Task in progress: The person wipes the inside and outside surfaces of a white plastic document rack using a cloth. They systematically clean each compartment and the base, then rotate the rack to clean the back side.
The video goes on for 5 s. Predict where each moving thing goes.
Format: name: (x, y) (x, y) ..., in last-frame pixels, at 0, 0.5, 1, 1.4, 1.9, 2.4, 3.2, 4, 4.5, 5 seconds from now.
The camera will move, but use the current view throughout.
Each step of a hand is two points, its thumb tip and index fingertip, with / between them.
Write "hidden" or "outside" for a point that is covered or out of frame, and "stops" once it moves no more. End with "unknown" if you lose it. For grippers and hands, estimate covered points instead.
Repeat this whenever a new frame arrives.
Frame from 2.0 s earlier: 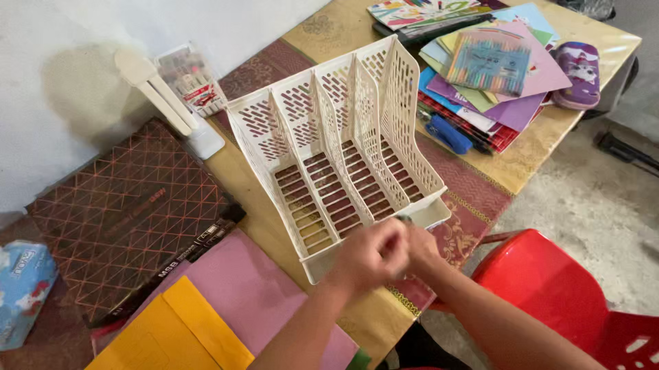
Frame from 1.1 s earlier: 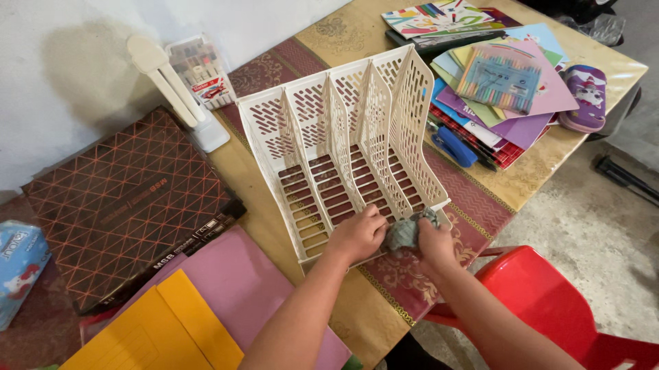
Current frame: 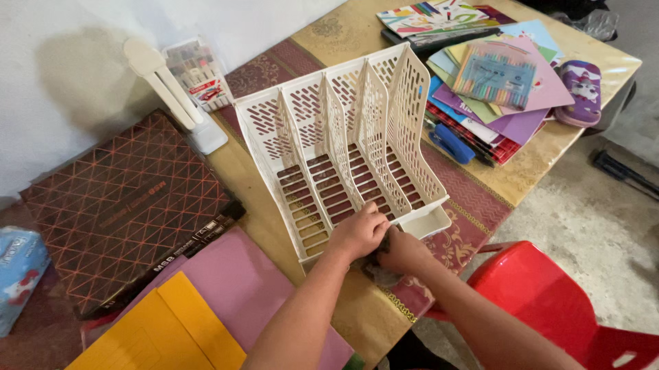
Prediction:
white plastic document rack: (343, 162) (341, 163) (336, 161) (339, 156) (342, 156) (344, 157) (341, 157) (360, 151) (369, 147) (365, 144)
grey-green cloth: (379, 259) (384, 257) (432, 233) (422, 222) (385, 239) (391, 241) (396, 246) (458, 228) (417, 227) (440, 183)
left hand: (386, 223)/(384, 225) (389, 225)/(384, 227) (377, 224)/(378, 220) (351, 225)/(368, 215) (357, 227)/(366, 218) (358, 227)/(366, 210) (373, 237)/(372, 213) (325, 213)/(347, 212) (339, 215)/(341, 211) (379, 231)/(375, 206)
right hand: (378, 255)/(387, 235) (392, 264)/(399, 243) (455, 220)/(470, 211) (416, 220)/(433, 211) (365, 249)/(378, 241) (399, 242)/(400, 243) (396, 255)/(415, 247) (469, 221)/(483, 211) (420, 220)/(440, 203) (440, 183)/(446, 175)

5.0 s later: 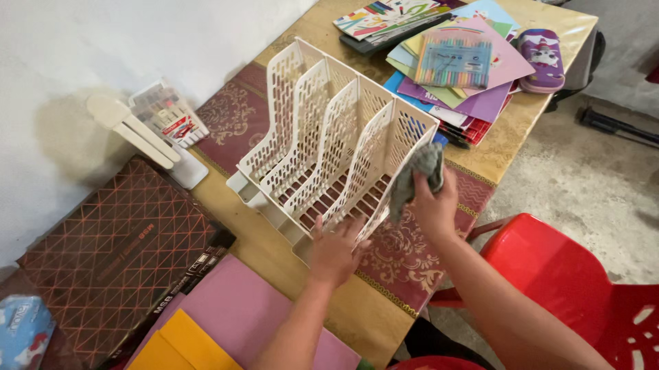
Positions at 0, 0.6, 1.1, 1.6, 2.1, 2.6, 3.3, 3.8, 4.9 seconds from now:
white plastic document rack: (335, 154) (331, 151) (328, 150) (321, 149) (323, 149) (323, 149) (322, 151) (321, 149) (319, 146)
grey-green cloth: (418, 176) (408, 167) (401, 154) (412, 126) (396, 178) (412, 134) (395, 185) (408, 128) (396, 149)
left hand: (367, 236)/(359, 211) (359, 236)/(363, 219) (357, 235)/(360, 220) (357, 226)/(358, 210) (365, 226)/(368, 214) (364, 225)/(367, 211) (368, 227)/(368, 214) (363, 225)/(364, 210) (362, 223)/(361, 212)
right hand: (418, 176)/(423, 166) (398, 181)/(400, 154) (386, 170)/(382, 147) (409, 140)/(417, 111) (397, 176)/(403, 165) (413, 148)/(424, 118) (398, 178)/(405, 167) (399, 149)/(401, 130) (393, 156)/(409, 133)

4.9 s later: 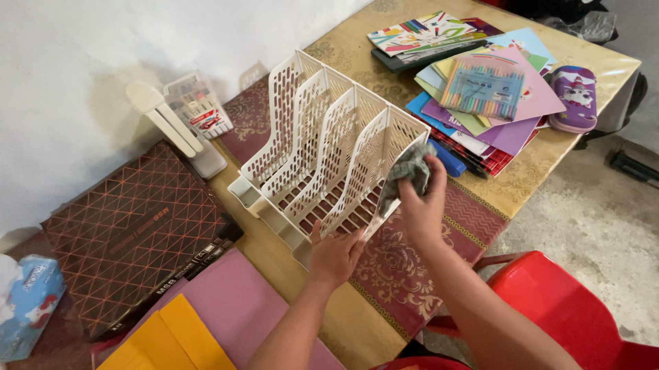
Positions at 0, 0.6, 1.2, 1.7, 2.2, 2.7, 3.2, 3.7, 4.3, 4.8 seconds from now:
white plastic document rack: (332, 159) (331, 160) (330, 161) (332, 159) (330, 159) (326, 165) (331, 177) stops
grey-green cloth: (407, 173) (391, 212) (405, 177) (388, 221) (375, 231) (367, 257) (361, 269) (348, 284) (340, 295) (355, 277)
left hand: (363, 241)/(364, 229) (362, 241)/(365, 229) (360, 245)/(364, 228) (345, 263)/(349, 244) (342, 263)/(348, 251) (343, 268)/(351, 252) (347, 268)/(356, 255) (348, 261)/(358, 250) (348, 263)/(360, 250) (338, 267)/(356, 252)
right hand: (402, 179)/(421, 159) (386, 219)/(396, 204) (400, 187)/(420, 158) (381, 227)/(392, 211) (373, 233)/(377, 219) (362, 253)/(363, 242) (360, 270)/(361, 254) (342, 283)/(345, 272) (339, 290)/(342, 282) (354, 281)/(362, 263)

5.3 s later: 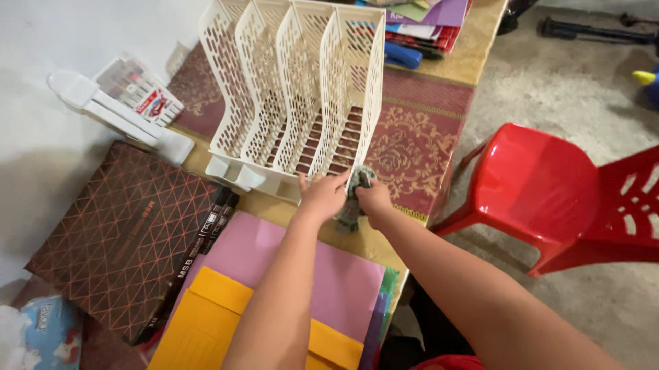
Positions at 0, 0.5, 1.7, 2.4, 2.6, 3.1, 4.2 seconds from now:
white plastic document rack: (295, 103) (299, 108) (293, 115) stops
grey-green cloth: (356, 193) (364, 159) (366, 161) (372, 63) (367, 54) (380, 79) (381, 84)
left hand: (341, 187)/(352, 172) (338, 195)/(345, 184) (348, 186)/(356, 158) (346, 190)/(352, 152) (346, 189)/(353, 151) (348, 192)/(355, 152) (357, 184)/(360, 151)
right hand: (357, 190)/(356, 183) (359, 171)/(363, 153) (365, 157)/(368, 147) (358, 99)/(361, 67) (359, 93)/(355, 64) (372, 104)/(378, 79) (380, 103)/(392, 75)

